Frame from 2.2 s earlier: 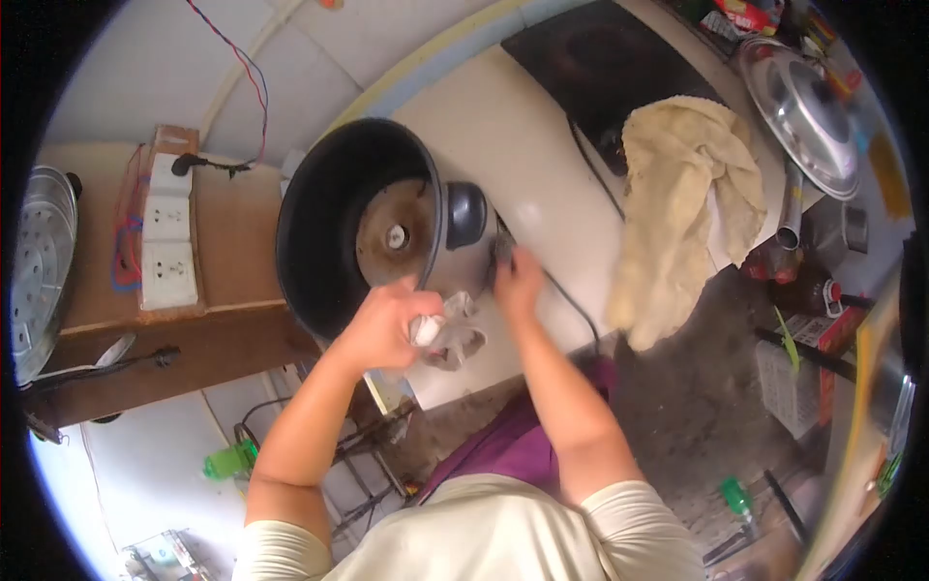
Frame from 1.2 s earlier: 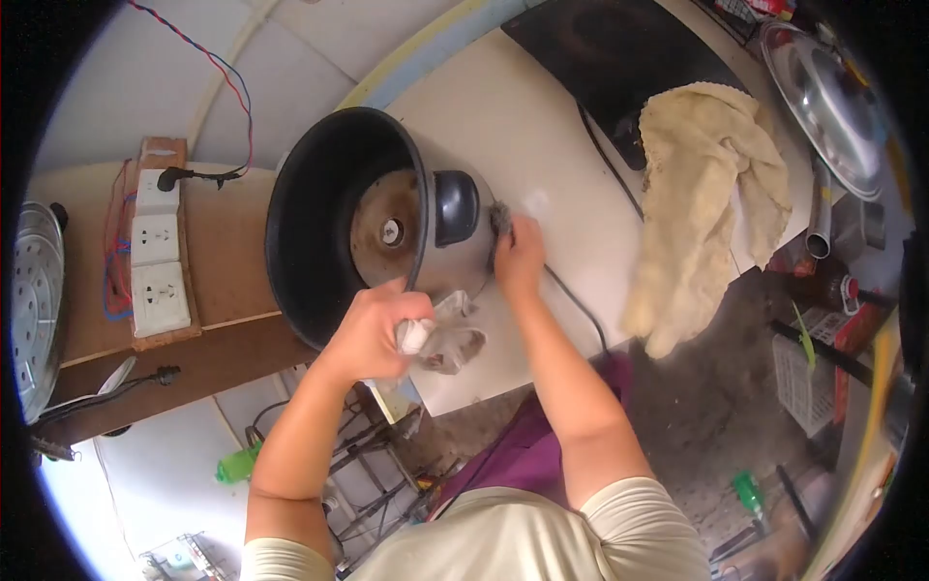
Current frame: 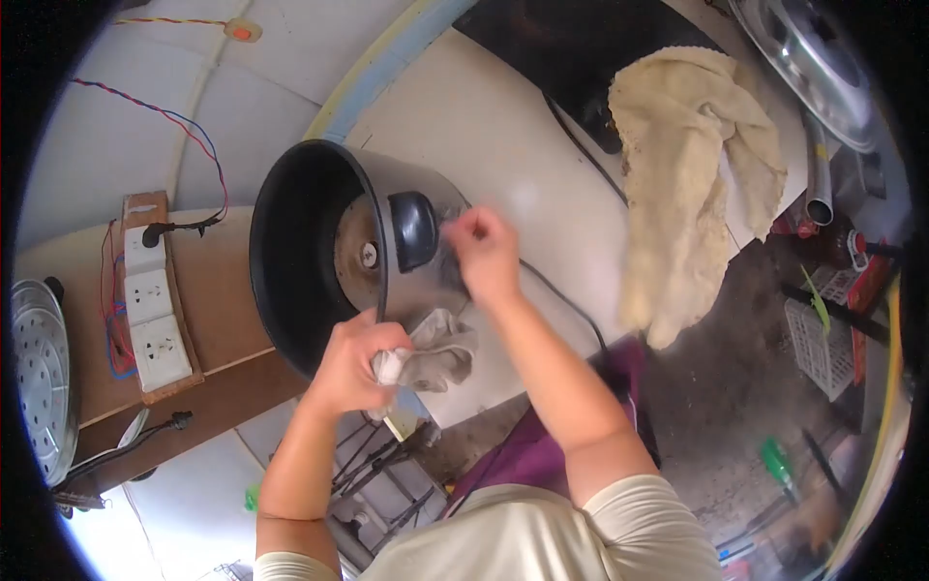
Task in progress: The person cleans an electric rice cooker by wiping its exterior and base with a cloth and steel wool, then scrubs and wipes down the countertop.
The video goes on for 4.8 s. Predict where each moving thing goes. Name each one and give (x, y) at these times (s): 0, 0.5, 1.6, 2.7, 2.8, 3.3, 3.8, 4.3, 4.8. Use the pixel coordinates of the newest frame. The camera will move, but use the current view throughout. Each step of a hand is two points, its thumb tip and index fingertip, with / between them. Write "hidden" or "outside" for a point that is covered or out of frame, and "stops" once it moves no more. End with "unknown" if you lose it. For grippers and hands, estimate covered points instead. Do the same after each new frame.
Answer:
silver and black rice cooker: (363, 257) (365, 256) (367, 243) (353, 252) (353, 261) (352, 268) (339, 263) (328, 271) (325, 293)
steel wool scrubber: (449, 247) (449, 234) (474, 248) (455, 335) (453, 355) (524, 212) (475, 155) (489, 152) (496, 144)
small grey-white rag: (428, 354) (429, 355) (428, 349) (406, 360) (398, 374) (394, 393) (391, 388) (389, 392) (388, 403)
left hand: (391, 377)/(401, 353) (391, 380)/(401, 354) (392, 384)/(402, 350) (376, 374)/(385, 359) (367, 391)/(377, 376) (373, 412)/(379, 393) (367, 412)/(369, 395) (368, 414)/(372, 395) (377, 416)/(371, 396)
right hand: (446, 230)/(456, 238) (449, 227)/(453, 229) (474, 227)/(476, 230) (450, 315)/(456, 315) (450, 327)/(455, 328) (529, 217)/(535, 214) (455, 198)/(448, 201) (488, 201)/(485, 200) (582, 266)/(578, 262)

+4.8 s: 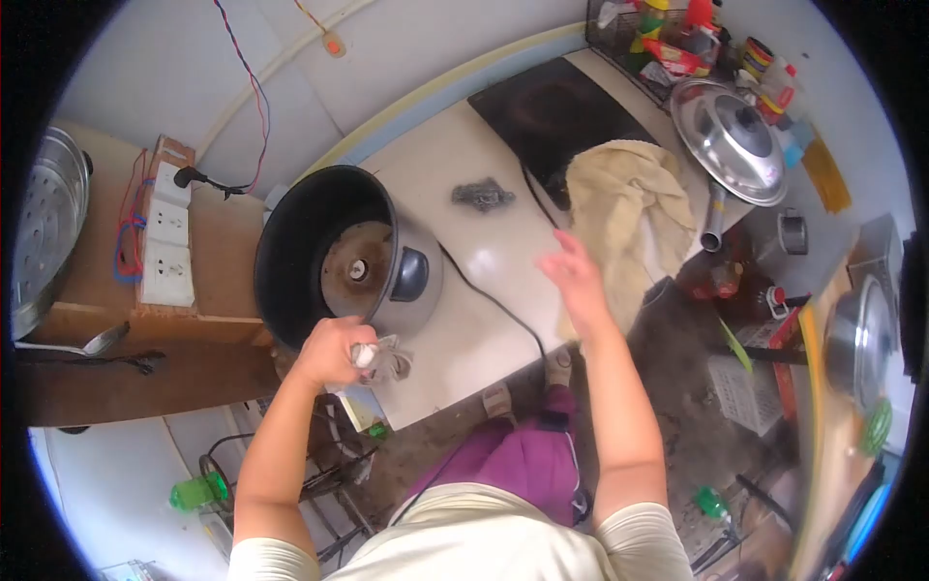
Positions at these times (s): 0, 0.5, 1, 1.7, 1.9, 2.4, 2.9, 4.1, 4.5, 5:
silver and black rice cooker: (348, 261) (353, 268) (351, 265) (358, 228) (351, 241) (343, 229) (338, 236) (331, 238) (330, 239) (328, 258)
small grey-white rag: (380, 359) (381, 362) (391, 356) (519, 257) (485, 241) (412, 175) (466, 264) (393, 177) (437, 220) (443, 291)
left hand: (368, 371)/(369, 349) (373, 377)/(366, 350) (378, 362)/(374, 346) (428, 332)/(398, 281) (397, 327)/(376, 304) (394, 315)/(382, 299) (395, 314)/(379, 305) (396, 316)/(378, 305) (394, 307)/(374, 300) (393, 303)/(374, 296)
right hand: (540, 265)/(538, 263) (612, 313)/(597, 310) (599, 313)/(578, 316) (516, 285)/(524, 241) (482, 285)/(475, 246) (420, 211)/(407, 189) (490, 305)/(466, 282) (407, 195)/(397, 183) (448, 222)/(447, 218) (391, 326)/(404, 305)

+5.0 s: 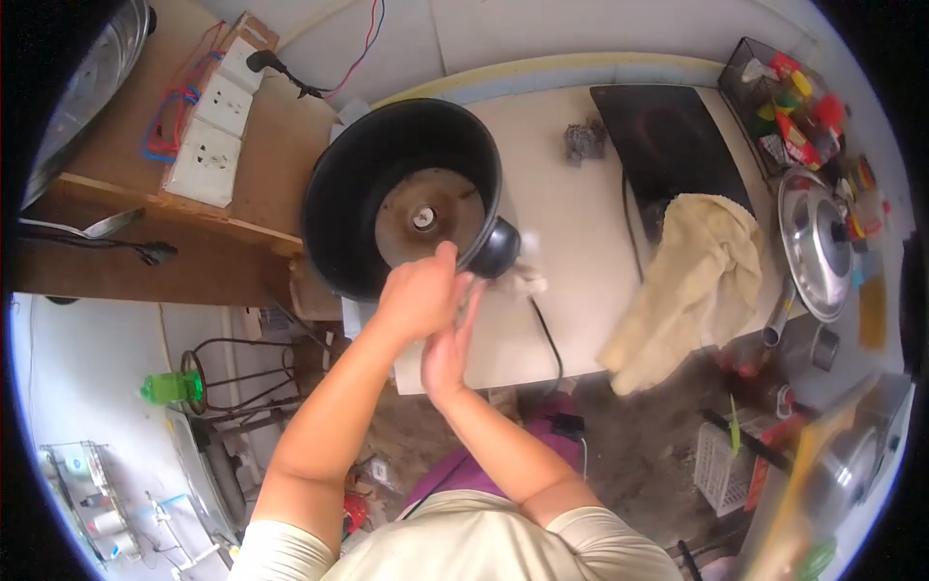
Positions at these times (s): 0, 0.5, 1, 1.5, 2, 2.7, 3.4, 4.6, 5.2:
silver and black rice cooker: (406, 203) (406, 206) (402, 201) (425, 207) (448, 209) (453, 214) (445, 227) (714, 134) (695, 135)
small grey-white rag: (515, 282) (481, 295) (495, 253) (507, 282) (528, 290) (512, 306) (534, 328) (800, 215) (712, 260)
left hand: (463, 279)/(444, 263) (473, 252)/(457, 259) (398, 300)/(381, 284) (472, 297)/(454, 285) (458, 327)/(429, 314) (498, 301)/(464, 305) (385, 269)/(350, 227) (672, 142)/(612, 106) (595, 227)/(591, 227)
right hand: (449, 301)/(466, 279) (515, 259)/(516, 254) (508, 199)/(527, 182) (520, 253)/(540, 254) (533, 289)/(548, 281) (516, 296)/(529, 288) (551, 298)/(564, 281) (792, 200)/(795, 176) (717, 271)/(744, 250)

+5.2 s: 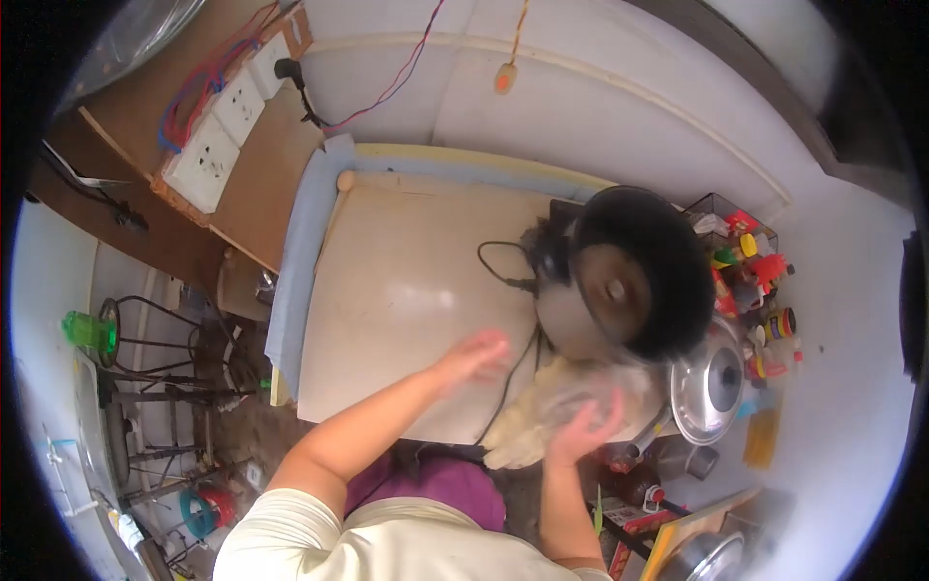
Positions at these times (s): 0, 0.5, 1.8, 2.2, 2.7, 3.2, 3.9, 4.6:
steel wool scrubber: (533, 241) (533, 241) (533, 241) (533, 241) (533, 241) (533, 241) (541, 235) (540, 306)
small grey-white rag: (584, 398) (486, 366) (565, 322) (566, 342) (554, 324) (543, 330) (470, 332) (470, 332)
left hand: (502, 341)/(500, 334) (477, 348)/(477, 342) (563, 328)/(555, 304) (569, 350)/(555, 331) (549, 323)/(541, 300) (545, 346)/(541, 319) (535, 245)/(533, 235) (546, 311)/(530, 300)
right hand: (589, 401)/(619, 389) (565, 332)/(596, 305) (587, 320)/(591, 296) (587, 322)/(589, 297) (589, 322)/(592, 299) stops

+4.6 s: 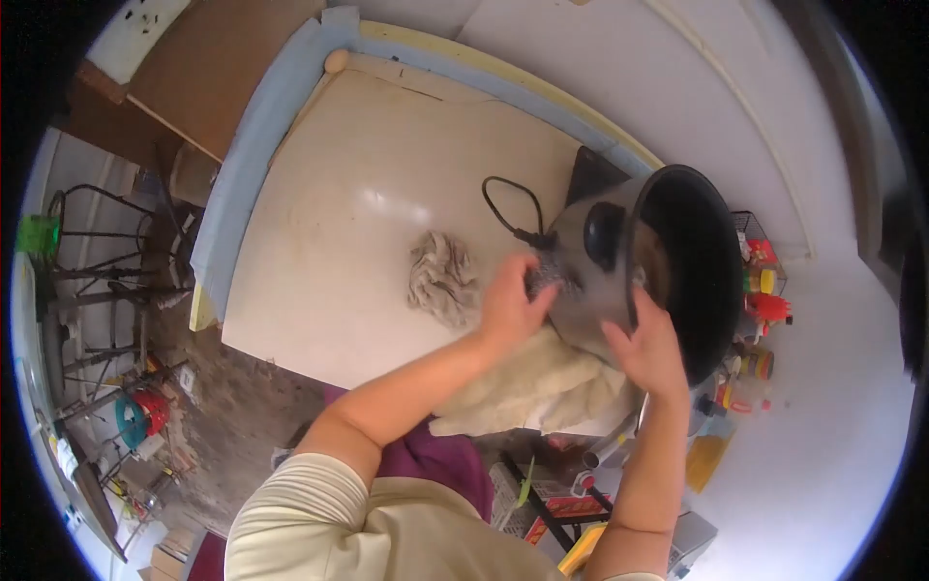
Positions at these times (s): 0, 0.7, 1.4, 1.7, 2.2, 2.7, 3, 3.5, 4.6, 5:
silver and black rice cooker: (642, 272) (647, 274) (642, 272) (642, 271) (647, 272) (648, 271) (649, 269) (649, 268) (663, 269) (659, 271)
steel wool scrubber: (546, 276) (568, 280) (553, 285) (555, 298) (562, 285) (570, 292) (552, 265) (581, 288) (630, 229) (641, 315)
left hand: (551, 284)/(533, 263) (557, 294)/(559, 261) (549, 301)/(546, 273) (558, 315)/(553, 291) (556, 289)/(554, 267) (562, 279)/(555, 275) (545, 247)/(545, 250) (573, 276)/(572, 268) (629, 238)/(631, 230) (632, 291)/(631, 286)
right hand: (605, 322)/(624, 295) (613, 312)/(623, 286) (615, 303)/(627, 278) (618, 301)/(630, 277) (619, 301)/(630, 278) (617, 298)/(628, 272) (618, 298)/(630, 273) (618, 297)/(630, 269) (632, 348)/(650, 322) (637, 347)/(653, 317)

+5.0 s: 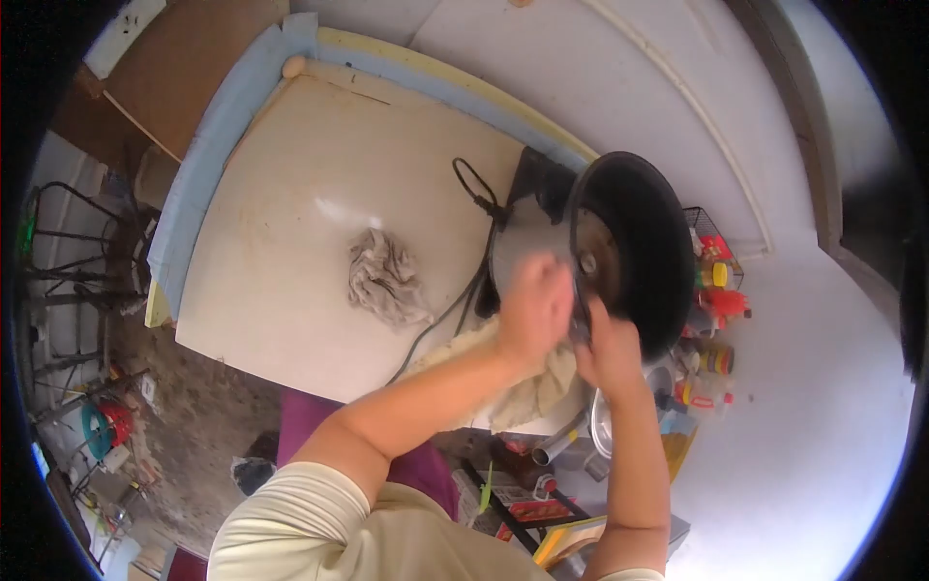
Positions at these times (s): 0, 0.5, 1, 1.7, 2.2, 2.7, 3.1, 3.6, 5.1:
silver and black rice cooker: (594, 259) (597, 258) (599, 250) (611, 250) (611, 251) (612, 250) (599, 247) (597, 252) (608, 255)
steel wool scrubber: (570, 298) (575, 210) (564, 224) hidden hidden hidden (371, 242) (264, 226) (264, 226)
small grey-white rag: (385, 276) (385, 276) (385, 276) (385, 276) (385, 276) (385, 276) (385, 276) (412, 271) (503, 289)
left hand: (563, 277)/(561, 271) (574, 221)/(572, 213) (567, 248)/(565, 227) (582, 200)/(571, 205) (584, 197)/(571, 202) (558, 230)/(549, 232) (372, 257)/(372, 250) (403, 274)/(396, 245) (499, 258)/(493, 241)
right hand: (574, 335)/(589, 304) (570, 324)/(588, 304) (570, 326)/(588, 307) (569, 324)/(588, 306) (570, 319)/(589, 302) (570, 316)/(592, 298) stops

